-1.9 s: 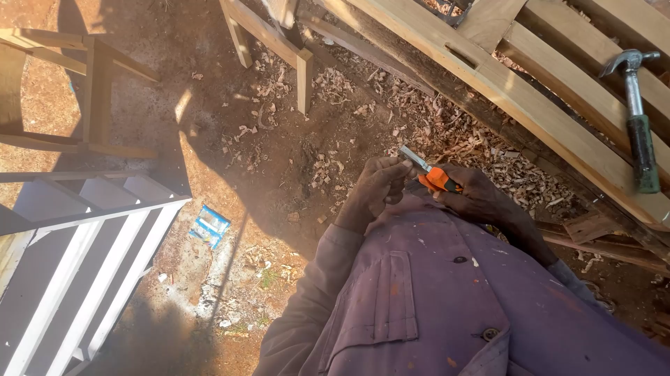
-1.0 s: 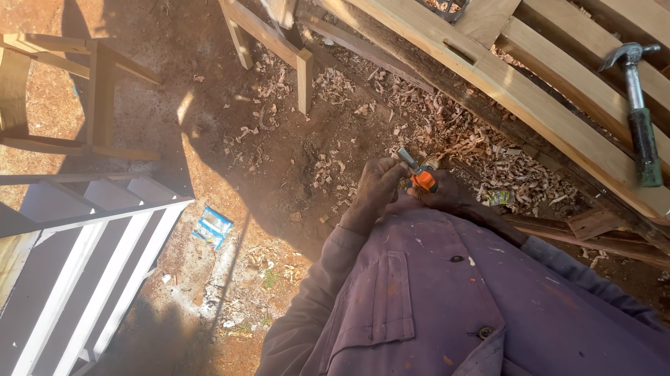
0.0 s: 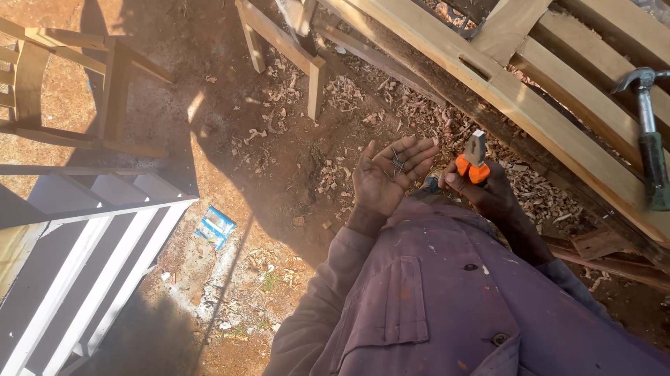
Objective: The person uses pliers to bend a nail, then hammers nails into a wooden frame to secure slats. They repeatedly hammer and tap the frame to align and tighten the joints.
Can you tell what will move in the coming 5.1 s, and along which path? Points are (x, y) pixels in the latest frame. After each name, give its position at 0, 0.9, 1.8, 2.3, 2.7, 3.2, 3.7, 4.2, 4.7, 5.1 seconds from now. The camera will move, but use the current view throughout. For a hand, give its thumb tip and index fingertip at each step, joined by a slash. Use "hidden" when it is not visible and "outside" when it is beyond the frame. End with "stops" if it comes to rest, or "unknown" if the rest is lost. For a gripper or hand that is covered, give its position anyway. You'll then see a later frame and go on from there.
orange-handled pliers: (473, 166) (423, 178) (447, 165) (452, 166) (486, 169) (447, 173) (436, 168) (434, 170) (434, 173) (456, 166)
left hand: (371, 144)/(415, 141) (351, 144)/(428, 136) (381, 143)/(422, 158) (428, 170)/(430, 174) (412, 162)/(417, 180) (425, 160)/(422, 166) (419, 160)/(411, 167) (418, 159)/(411, 166) (433, 160)/(429, 168) (394, 148)/(424, 143)
right hand: (445, 176)/(442, 173) (403, 171)/(413, 171) (427, 166)/(432, 159) (430, 165)/(437, 158) (473, 188)/(449, 164) (435, 185)/(437, 185) (424, 176)/(430, 191) (420, 191)/(426, 200) (421, 184)/(427, 189) (439, 177)/(444, 186)

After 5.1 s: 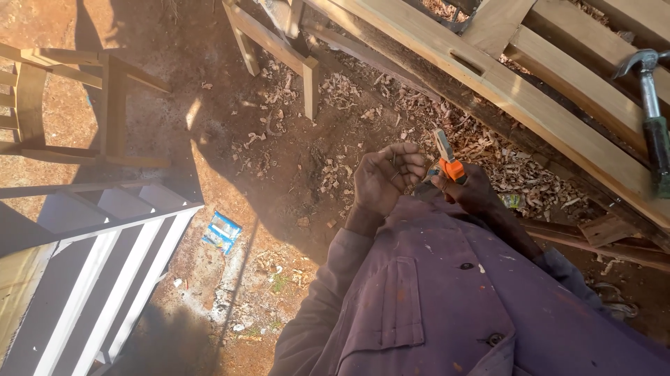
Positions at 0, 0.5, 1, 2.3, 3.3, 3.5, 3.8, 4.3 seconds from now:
orange-handled pliers: (451, 166) (448, 170) (402, 198) (465, 166) (440, 176) (440, 177) stops
left hand: (386, 153)/(416, 147) (347, 146)/(414, 126) (357, 150)/(426, 127) (410, 168)/(412, 175) (417, 167)/(416, 170) (418, 168)/(418, 172) stops
right hand: (434, 178)/(441, 187) (419, 175)/(428, 166) (403, 185)/(401, 180) (462, 177)/(448, 152) (430, 188)/(430, 188) (431, 189)/(432, 188) (433, 186)/(434, 190) (426, 196)/(429, 202)

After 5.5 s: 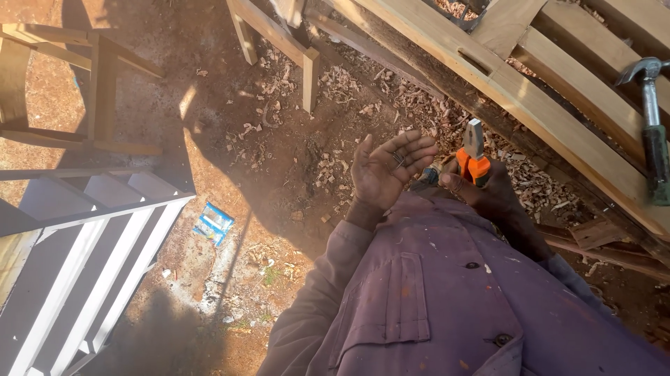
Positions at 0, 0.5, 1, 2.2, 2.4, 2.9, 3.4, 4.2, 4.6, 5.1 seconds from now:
orange-handled pliers: (473, 163) (412, 162) (407, 156) (442, 171) (441, 171) (442, 171) (440, 174) (451, 167) (496, 165) (457, 176)
bunch of small nails: (399, 160) hidden hidden hidden hidden hidden hidden hidden (414, 166) (416, 168)
left hand: (366, 138)/(419, 133) (347, 140)/(418, 120) (346, 141)/(413, 123) (421, 159)/(424, 169) (419, 159)/(424, 168) (421, 160)/(425, 170) (425, 162)/(427, 170) (400, 155)/(424, 161) (383, 149)/(435, 130) (414, 161)/(431, 130)
right hand: (443, 179)/(446, 178) (395, 176)/(404, 163) (395, 167)/(408, 163) (437, 186)/(431, 180) (438, 185)/(435, 180) (435, 183)/(434, 185) (422, 186)/(429, 201) (434, 178)/(440, 187) (455, 176)/(461, 177) (429, 182)/(440, 174)

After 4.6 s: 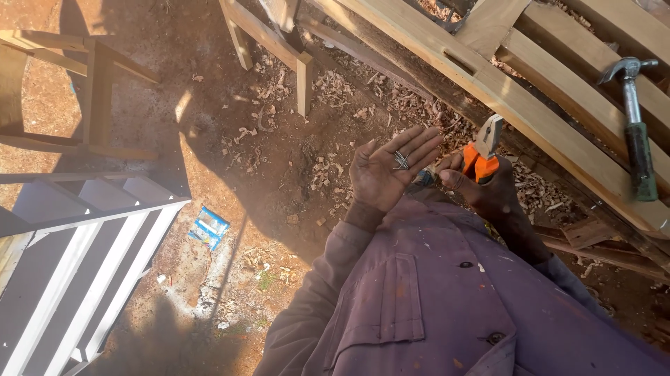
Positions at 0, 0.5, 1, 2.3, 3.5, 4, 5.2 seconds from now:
orange-handled pliers: (482, 160) (444, 171) (442, 172) (449, 154) (437, 176) (439, 176) (425, 184)
left hand: (371, 144)/(421, 126) (402, 157)/(418, 127) (403, 155)/(417, 126) (394, 142)/(426, 156) (418, 163)/(421, 168) (420, 165)/(422, 169) (415, 171)/(417, 177)
right hand: (441, 171)/(448, 172) (417, 178)/(427, 170) (415, 174)/(427, 166) (428, 166)/(436, 160) (433, 190)/(432, 181) (433, 189)/(434, 188) (417, 195)/(421, 201)

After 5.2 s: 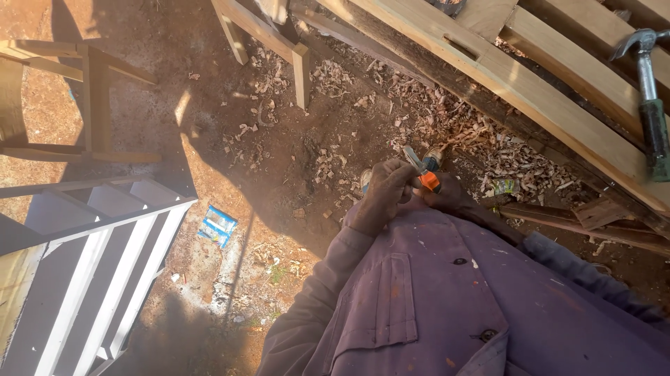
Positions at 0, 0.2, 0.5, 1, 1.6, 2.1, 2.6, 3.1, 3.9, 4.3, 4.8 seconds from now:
orange-handled pliers: (427, 178) (428, 174) (443, 163) (456, 160) (412, 158) (409, 158) (413, 149) (455, 125) (446, 138) (433, 168) (433, 172)
bunch of small nails: hidden hidden (396, 159) (395, 164) (400, 172) (401, 179) (404, 172) hidden hidden hidden hidden
left hand: (416, 168)/(418, 174) (414, 159)/(420, 164) (370, 141)/(423, 130) (354, 144)/(419, 117) (357, 141)/(428, 137) (355, 135)/(409, 154) (368, 136)/(412, 154) (412, 147)/(420, 155) (416, 163)/(418, 164) (409, 159)/(416, 163) (411, 163)/(417, 168)
right hand: (419, 189)/(425, 195) (418, 188)/(428, 192) (430, 175)/(440, 183) (436, 171)/(440, 184) (416, 157)/(409, 149) (407, 161)/(409, 149) (413, 159)/(411, 144) (429, 150)/(426, 138) (429, 156)/(424, 149) (425, 185)/(424, 176) (430, 184)/(429, 186)

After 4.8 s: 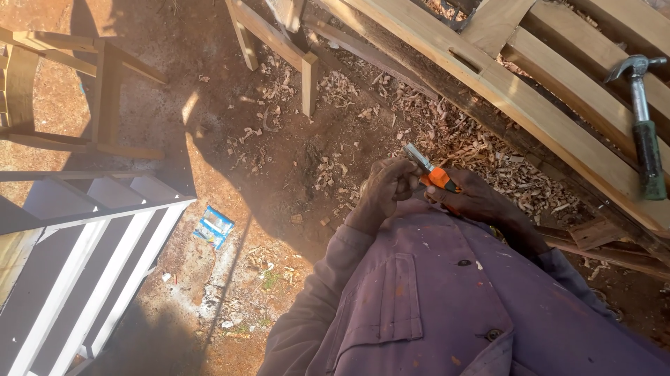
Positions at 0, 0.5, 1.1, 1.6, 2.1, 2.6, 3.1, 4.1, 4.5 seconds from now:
orange-handled pliers: (434, 175) (432, 177) (443, 172) (530, 33) outside outside stops
claw hammer with green grip: (643, 124) (643, 124) (643, 124) (643, 124) (643, 124) (630, 133) (621, 133) (608, 107) (620, 57)
left hand: (413, 165)/(419, 171) (416, 165)/(421, 171) (438, 163)/(441, 165) (478, 121)/(478, 115) (504, 74)/(504, 72) (530, 29)/(529, 32) (527, 21)/(518, 24) (519, 28)/(517, 28) (513, 34)/(511, 34)
right hand: (431, 187)/(430, 189) (417, 189)/(430, 204) (437, 178)/(440, 189) (530, 29)/(527, 50) outside (632, 115)/(654, 113) (635, 115)/(638, 118) (648, 82)/(614, 100) (668, 21)/(638, 51)

